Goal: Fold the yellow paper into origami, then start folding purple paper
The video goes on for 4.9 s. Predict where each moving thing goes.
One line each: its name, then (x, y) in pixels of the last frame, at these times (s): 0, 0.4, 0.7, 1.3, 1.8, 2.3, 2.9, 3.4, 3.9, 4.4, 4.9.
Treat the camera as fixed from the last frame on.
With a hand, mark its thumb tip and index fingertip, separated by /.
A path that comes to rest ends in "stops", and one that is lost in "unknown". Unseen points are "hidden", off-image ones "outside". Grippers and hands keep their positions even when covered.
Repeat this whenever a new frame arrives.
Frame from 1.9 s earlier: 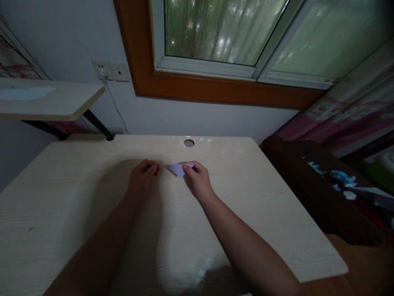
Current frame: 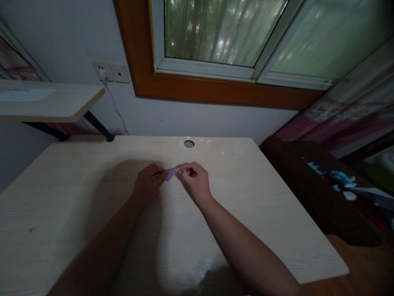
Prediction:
left hand: (166, 173)/(164, 175) (166, 172)/(164, 174) (168, 174)/(167, 175) (163, 171)/(163, 174) (158, 166)/(159, 169) (163, 168)/(162, 169) (169, 174)/(167, 175) (170, 176)/(169, 178) (168, 173)/(167, 177) stops
right hand: (183, 171)/(181, 171) (180, 169)/(177, 168) (178, 173)/(176, 174) (182, 169)/(181, 170) (185, 168)/(183, 168) (184, 168)/(182, 169) (179, 172)/(178, 173) (175, 176)/(174, 177) (177, 174)/(175, 176) stops

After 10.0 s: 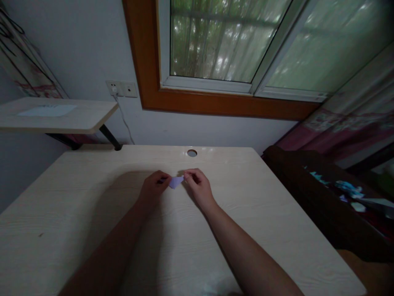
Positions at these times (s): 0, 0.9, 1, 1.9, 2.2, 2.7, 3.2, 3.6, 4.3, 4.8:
small purple origami paper: (175, 182) (182, 177) (180, 178) (178, 182) (179, 180) (176, 176) (175, 174) (175, 174) (180, 178) (179, 179)
left hand: (170, 179)/(169, 181) (166, 174)/(165, 174) (169, 177)/(169, 173) (173, 180)/(172, 183) (170, 178)/(170, 183) (167, 175)/(169, 180) (165, 173)/(167, 179) (166, 175)/(168, 180) (176, 185)/(176, 174) (177, 184)/(178, 176)
right hand: (186, 176)/(184, 175) (190, 174)/(190, 176) (189, 175)/(188, 177) (185, 177)/(183, 179) (190, 173)/(188, 175) (185, 177)/(183, 178) (183, 178)/(181, 181) (181, 181)/(180, 182) (183, 182)/(181, 182) (178, 185)/(179, 189)

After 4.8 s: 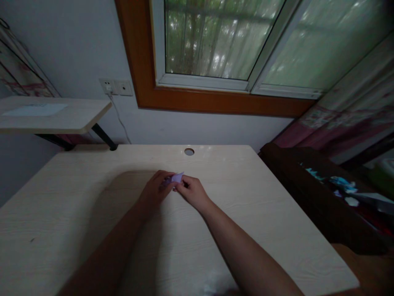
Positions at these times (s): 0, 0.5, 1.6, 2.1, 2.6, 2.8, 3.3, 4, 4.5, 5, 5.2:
left hand: (173, 184)/(174, 176) (164, 176)/(164, 167) (166, 189)/(173, 178) (169, 181)/(167, 180) (170, 182)/(166, 168) (169, 182)/(172, 174) (172, 184)/(174, 181) (172, 182)/(171, 182) (170, 182)/(169, 184) stops
right hand: (175, 184)/(176, 188) (177, 180)/(176, 182) (184, 177)/(182, 172) (180, 179)/(177, 175) (179, 180)/(179, 177) (180, 179)/(181, 176) (181, 178)/(181, 178) (177, 181)/(177, 181) (179, 180)/(177, 181) (186, 172)/(183, 172) (179, 179)/(177, 179)

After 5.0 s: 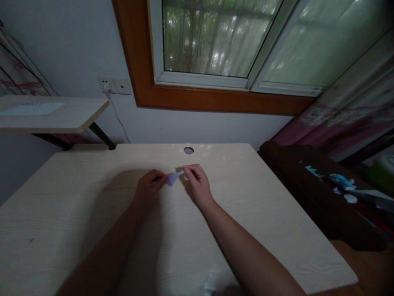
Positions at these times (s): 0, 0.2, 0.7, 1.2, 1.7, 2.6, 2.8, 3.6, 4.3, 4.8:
left hand: (166, 178)/(165, 180) (168, 180)/(167, 181) (163, 176)/(163, 178) (164, 177)/(164, 169) (173, 184)/(175, 173) (169, 180)/(172, 178) (167, 178)/(167, 180) (160, 177)/(167, 174) (168, 183)/(169, 178) (169, 181)/(169, 180)
right hand: (186, 171)/(182, 170) (178, 178)/(176, 178) (186, 171)/(185, 176) (187, 171)/(185, 174) (182, 174)/(182, 178) (179, 177)/(179, 181) (180, 176)/(181, 173) (181, 182)/(172, 176) (183, 180)/(177, 176) (176, 181)/(174, 181)

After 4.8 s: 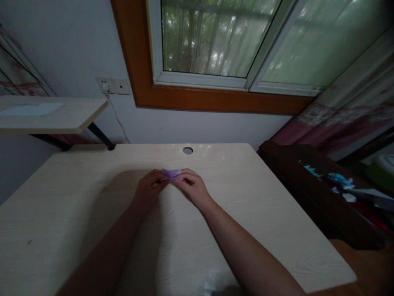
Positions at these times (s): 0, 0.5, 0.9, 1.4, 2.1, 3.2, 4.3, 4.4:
small purple origami paper: (172, 174) (173, 179) (173, 179) stops
right hand: (175, 182)/(173, 181) (176, 180)/(177, 182) (177, 180)/(180, 176) (177, 181)/(179, 171) (177, 180)/(178, 173) (177, 181)/(178, 173) (179, 176)/(181, 179) (180, 176)/(181, 179)

